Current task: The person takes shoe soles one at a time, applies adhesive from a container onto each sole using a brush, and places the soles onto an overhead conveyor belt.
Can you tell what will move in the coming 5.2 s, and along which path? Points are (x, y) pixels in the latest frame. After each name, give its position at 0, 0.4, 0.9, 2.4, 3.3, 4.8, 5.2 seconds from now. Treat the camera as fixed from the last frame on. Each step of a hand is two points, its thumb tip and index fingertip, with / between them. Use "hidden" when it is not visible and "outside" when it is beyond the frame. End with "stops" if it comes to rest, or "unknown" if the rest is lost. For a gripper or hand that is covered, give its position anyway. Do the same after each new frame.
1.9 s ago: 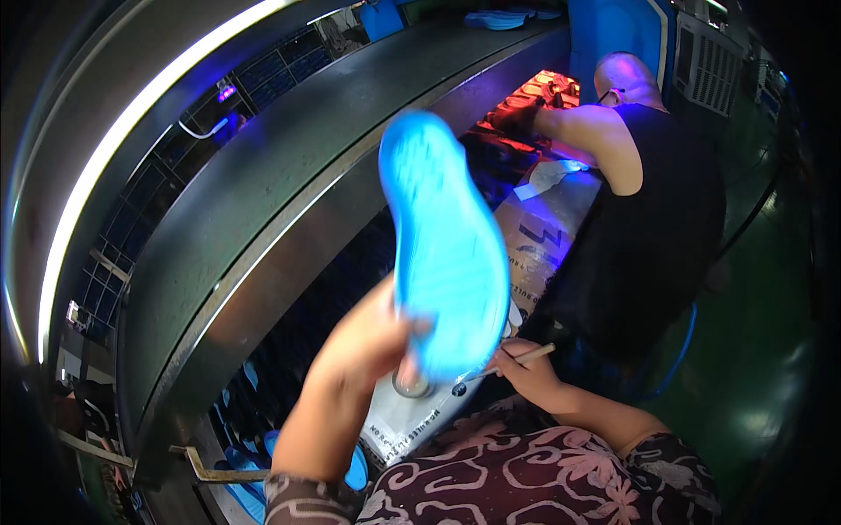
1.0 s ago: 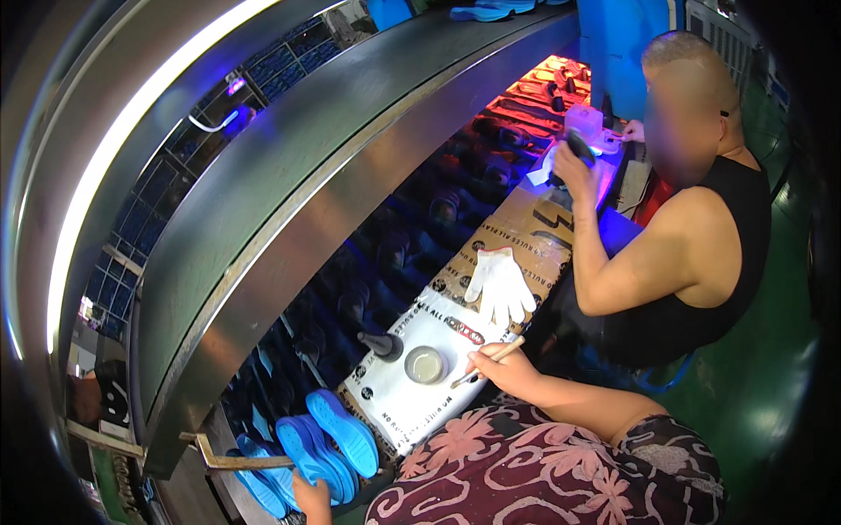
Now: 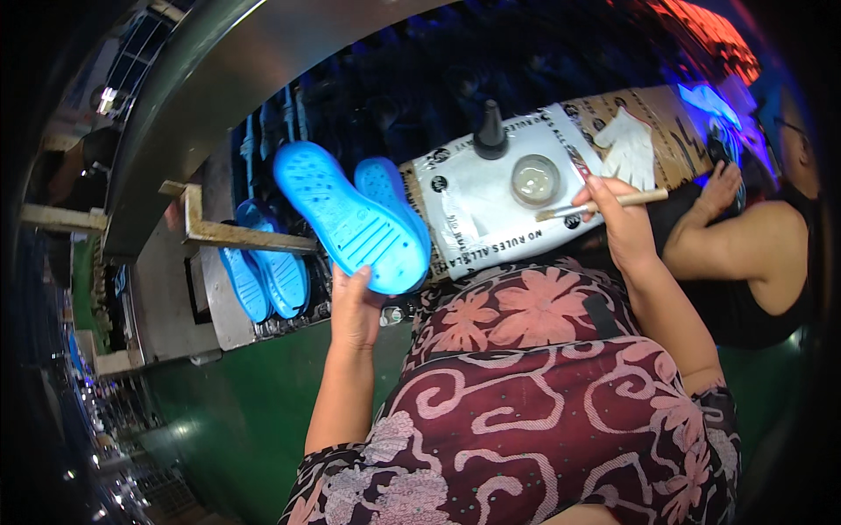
wooden-handled glue brush: (602, 205) (581, 230) (584, 227) (594, 232) (722, 230) (593, 207) (563, 232)
blue shoe sole: (350, 219) (425, 135) (421, 139) (423, 162) hidden hidden hidden
blue shoe sole: (390, 199) (390, 199) (390, 199) hidden hidden (385, 156) (399, 130)
left hand: (366, 265)/(359, 240) (457, 235)/(419, 191) (459, 236)/(422, 196) (454, 235)/(441, 202) unknown
right hand: (592, 181)/(578, 203) (552, 217)/(549, 234) (548, 211)/(553, 226) (573, 214)/(569, 227) (719, 205)/(702, 218) (572, 180)/(561, 211) (531, 220)/(537, 233)

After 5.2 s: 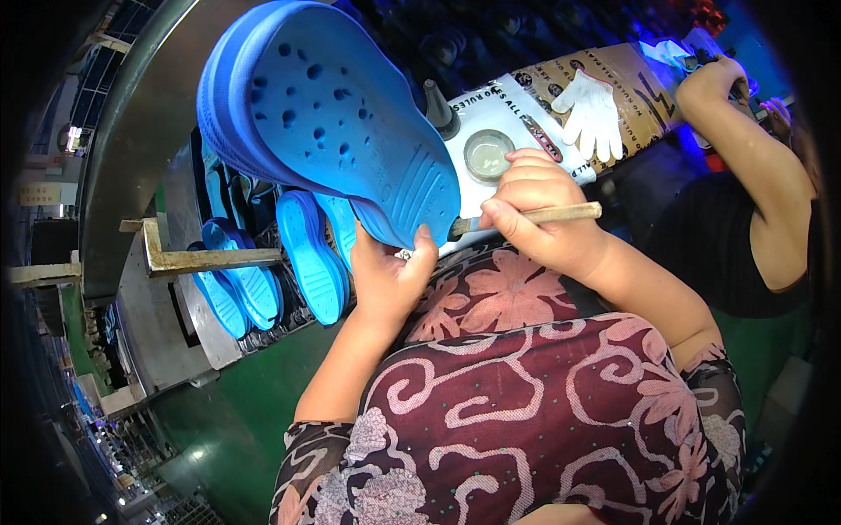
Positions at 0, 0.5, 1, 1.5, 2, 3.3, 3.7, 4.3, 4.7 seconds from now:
wooden-handled glue brush: (526, 218) (536, 214) (535, 222) (514, 243) (530, 233) (689, 200) (614, 173) (518, 145) (536, 149)
blue shoe sole: (335, 131) (333, 138) (306, 154) (288, 163) (284, 166) hidden hidden hidden hidden
blue shoe sole: (310, 257) (310, 257) (310, 257) (310, 257) (310, 257) (310, 257) (312, 253) (325, 249) (339, 244)
left hand: (425, 230)/(390, 193) (421, 230)/(385, 191) (419, 229)/(380, 198) (419, 228)/(378, 200) (405, 222)/(364, 198) (549, 53)/(505, 29) (308, 281)/(293, 273) (320, 283)/(324, 269) (344, 278)/(349, 264)
right hand: (487, 211)/(497, 222) (492, 210)/(505, 215) (500, 216)/(505, 222) (480, 239)/(491, 234) (501, 228)/(501, 230) (682, 173)/(663, 188) (599, 155)/(584, 166) (504, 140)/(511, 143) (520, 139)/(524, 152)

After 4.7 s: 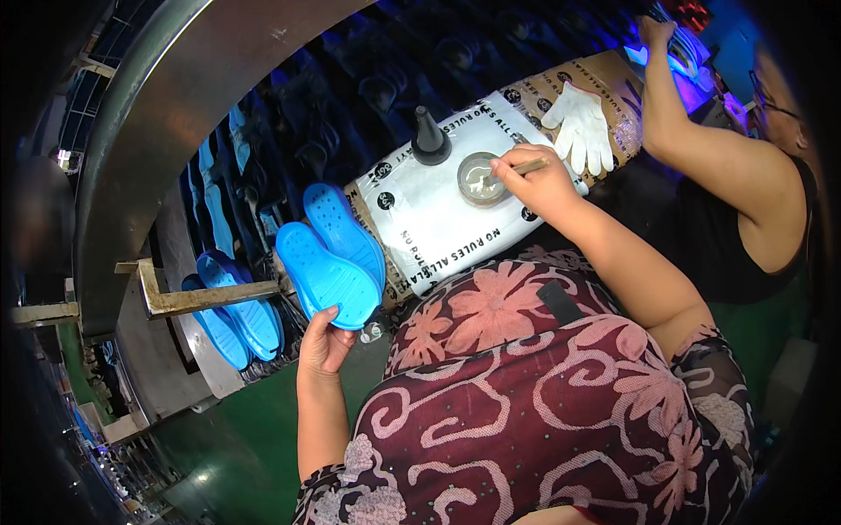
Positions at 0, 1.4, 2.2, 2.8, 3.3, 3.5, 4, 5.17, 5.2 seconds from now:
wooden-handled glue brush: (514, 171) (508, 227) (509, 239) (505, 246) (630, 188) (679, 200) (671, 196) (557, 198) (555, 197)
blue shoe sole: (327, 276) (313, 183) (309, 193) (316, 209) outside hidden hidden hidden hidden
blue shoe sole: (347, 232) hidden hidden hidden hidden hidden hidden (309, 223) (307, 222)
left hand: (335, 307)/(340, 293) (400, 255)/(381, 235) (404, 256)/(398, 243) (403, 255)/(388, 234) (399, 248)/(383, 156) unknown
right hand: (497, 163)/(503, 175) (474, 218)/(482, 225) (472, 233)/(484, 238) (468, 237)/(483, 239) (611, 160)/(598, 187) (660, 169)/(640, 191) (665, 166)/(646, 183) (548, 165)/(530, 197) (544, 163)/(526, 196)

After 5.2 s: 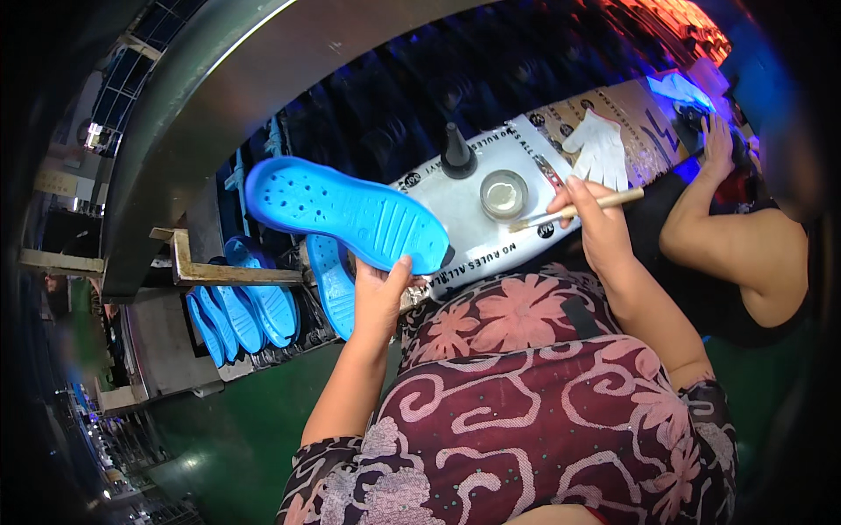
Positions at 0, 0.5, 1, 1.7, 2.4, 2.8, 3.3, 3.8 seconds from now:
wooden-handled glue brush: (577, 210) (538, 236) (541, 237) (533, 249) (542, 243) (549, 232) (591, 213) (674, 219)
blue shoe sole: (348, 215) (372, 168) (372, 167) (352, 201) (339, 218) (337, 199) (324, 145) hidden
left hand: (406, 255)/(388, 235) (447, 244)/(426, 218) (447, 246)/(424, 218) (451, 250)/(438, 226) (445, 245)/(434, 227) (440, 248)/(424, 227) (418, 219)/(388, 183) unknown
right hand: (570, 179)/(552, 208) (507, 225)/(515, 238) (510, 225)/(516, 236) (503, 243)/(513, 245) (509, 236)/(517, 239) (523, 215)/(523, 229) (566, 193)/(562, 210) (664, 197)/(656, 212)

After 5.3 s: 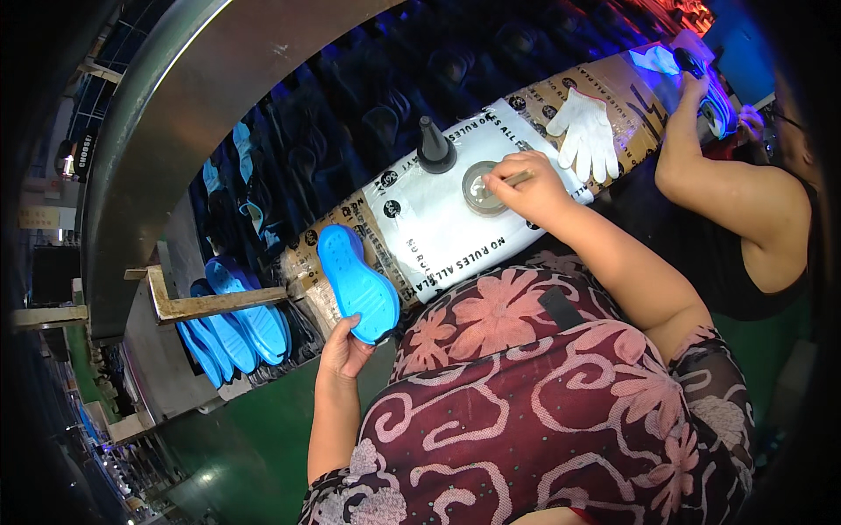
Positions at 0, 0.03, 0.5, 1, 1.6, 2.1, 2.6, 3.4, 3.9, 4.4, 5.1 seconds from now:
wooden-handled glue brush: (505, 182) (507, 182) (557, 163) (532, 234) (518, 234) (516, 242) (522, 248) (552, 224) (569, 211) (576, 208) (675, 199)
blue shoe sole: (357, 283) (358, 284) (323, 233) (334, 172) (337, 180) (338, 187) (406, 205) (483, 216) (365, 230) (387, 226) hidden
left hand: (358, 314)/(362, 302) (357, 314)/(362, 302) (377, 272)/(354, 252) (416, 250)/(387, 227) (418, 255)/(395, 234) (423, 257)/(402, 242) (425, 261)/(417, 242) (428, 261)/(427, 247) (394, 261)/(389, 237) (391, 258)/(398, 253) (708, 15)/(727, 48)
right hand: (489, 179)/(499, 183) (492, 177)/(500, 182) (553, 137)/(535, 159) (499, 221)/(500, 231) (481, 227)/(492, 232) (482, 238)/(494, 240) (478, 243)/(494, 248) (479, 245)/(496, 246) (547, 189)/(537, 206) (554, 187)/(545, 208) (662, 175)/(651, 194)

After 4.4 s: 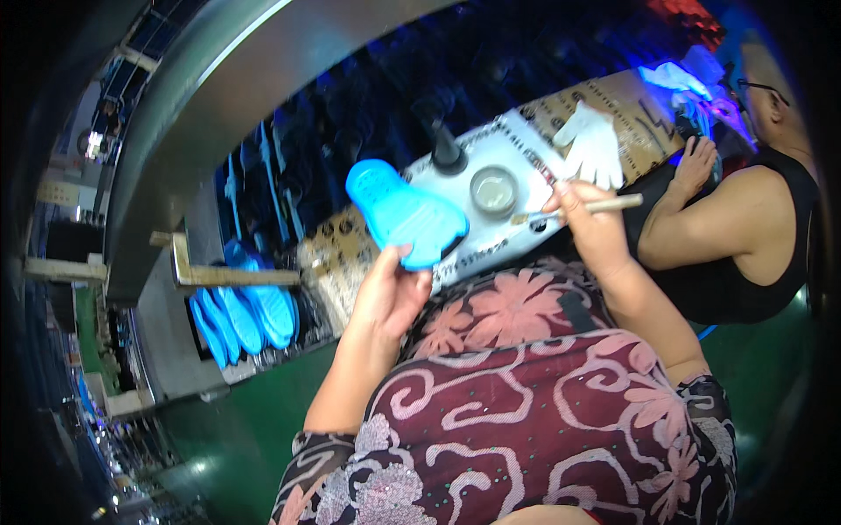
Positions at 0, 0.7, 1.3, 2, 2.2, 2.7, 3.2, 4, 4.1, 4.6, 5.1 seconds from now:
wooden-handled glue brush: (577, 210) (673, 208) (640, 232) (693, 141) (707, 144) (687, 228) (684, 199) (576, 205) (559, 210) (547, 221) (548, 229)
blue shoe sole: (405, 214) hidden (628, 42) (602, 91) (598, 93) (693, 105) hidden hidden hidden hidden hidden
stacked pair of blue shoe soles: (264, 298) (264, 298) (264, 298) (264, 298) (264, 298) (264, 298) (264, 298) (264, 298) (264, 298) (288, 355) (373, 276)
left hand: (405, 245)/(412, 242) (694, 29)/(715, 60) (575, 94)/(607, 106) (582, 124)/(590, 136) (581, 128)/(576, 124) (651, 156)/(639, 153) unknown
right hand: (557, 189)/(549, 209) (660, 185)/(650, 202) (631, 207)/(620, 227) (704, 112)/(680, 129) (722, 126)/(695, 127) (684, 202)/(662, 221) (682, 178)/(669, 194) (575, 181)/(562, 203) (556, 185)/(545, 208) (539, 196)/(531, 219) (540, 206)/(531, 228)

